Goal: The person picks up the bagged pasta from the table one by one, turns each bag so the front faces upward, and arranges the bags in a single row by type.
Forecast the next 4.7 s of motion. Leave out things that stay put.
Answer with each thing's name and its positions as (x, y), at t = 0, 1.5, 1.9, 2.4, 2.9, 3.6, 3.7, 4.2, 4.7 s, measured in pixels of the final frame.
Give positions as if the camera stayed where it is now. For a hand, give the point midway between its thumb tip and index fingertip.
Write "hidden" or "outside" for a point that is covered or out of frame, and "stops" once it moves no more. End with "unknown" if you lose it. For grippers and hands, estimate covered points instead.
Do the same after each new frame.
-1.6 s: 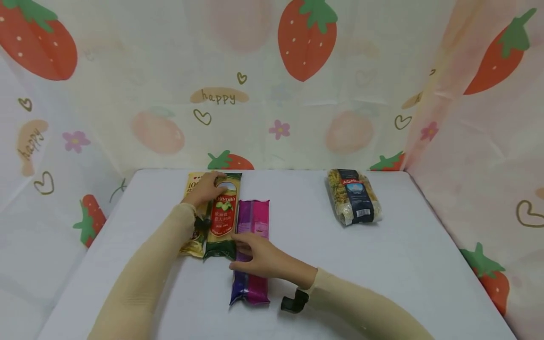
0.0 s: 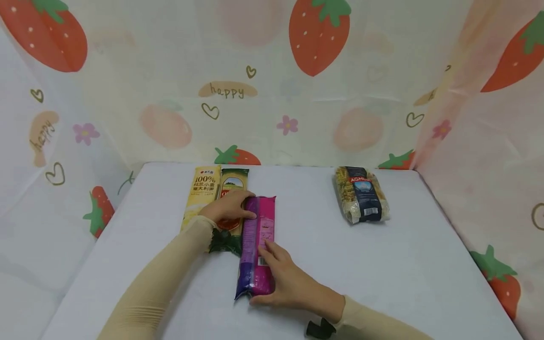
purple and pink spaghetti bag: (258, 245) (260, 247) (263, 242) (267, 234) (270, 228) (270, 225) (270, 224) (269, 224) (268, 219)
left hand: (254, 203) (256, 203) (256, 190) (257, 185) (258, 187) (250, 183) (248, 183) (249, 182) (255, 176)
right hand: (252, 265) (258, 264) (262, 258) (267, 245) (271, 236) (276, 236) (278, 235) (279, 237) (274, 233)

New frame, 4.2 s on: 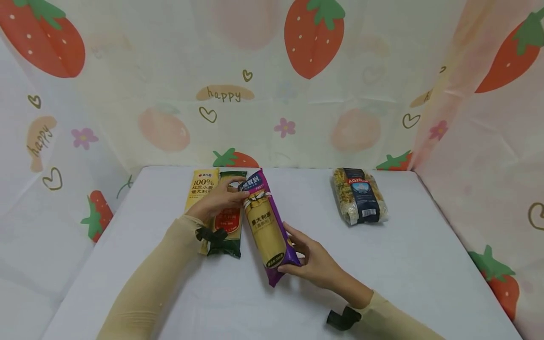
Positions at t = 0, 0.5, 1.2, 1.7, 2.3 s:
purple and pink spaghetti bag: (267, 226) (266, 221) (261, 214) stops
left hand: (247, 184) (253, 178) stops
right hand: (277, 239) (273, 235) (264, 226) stops

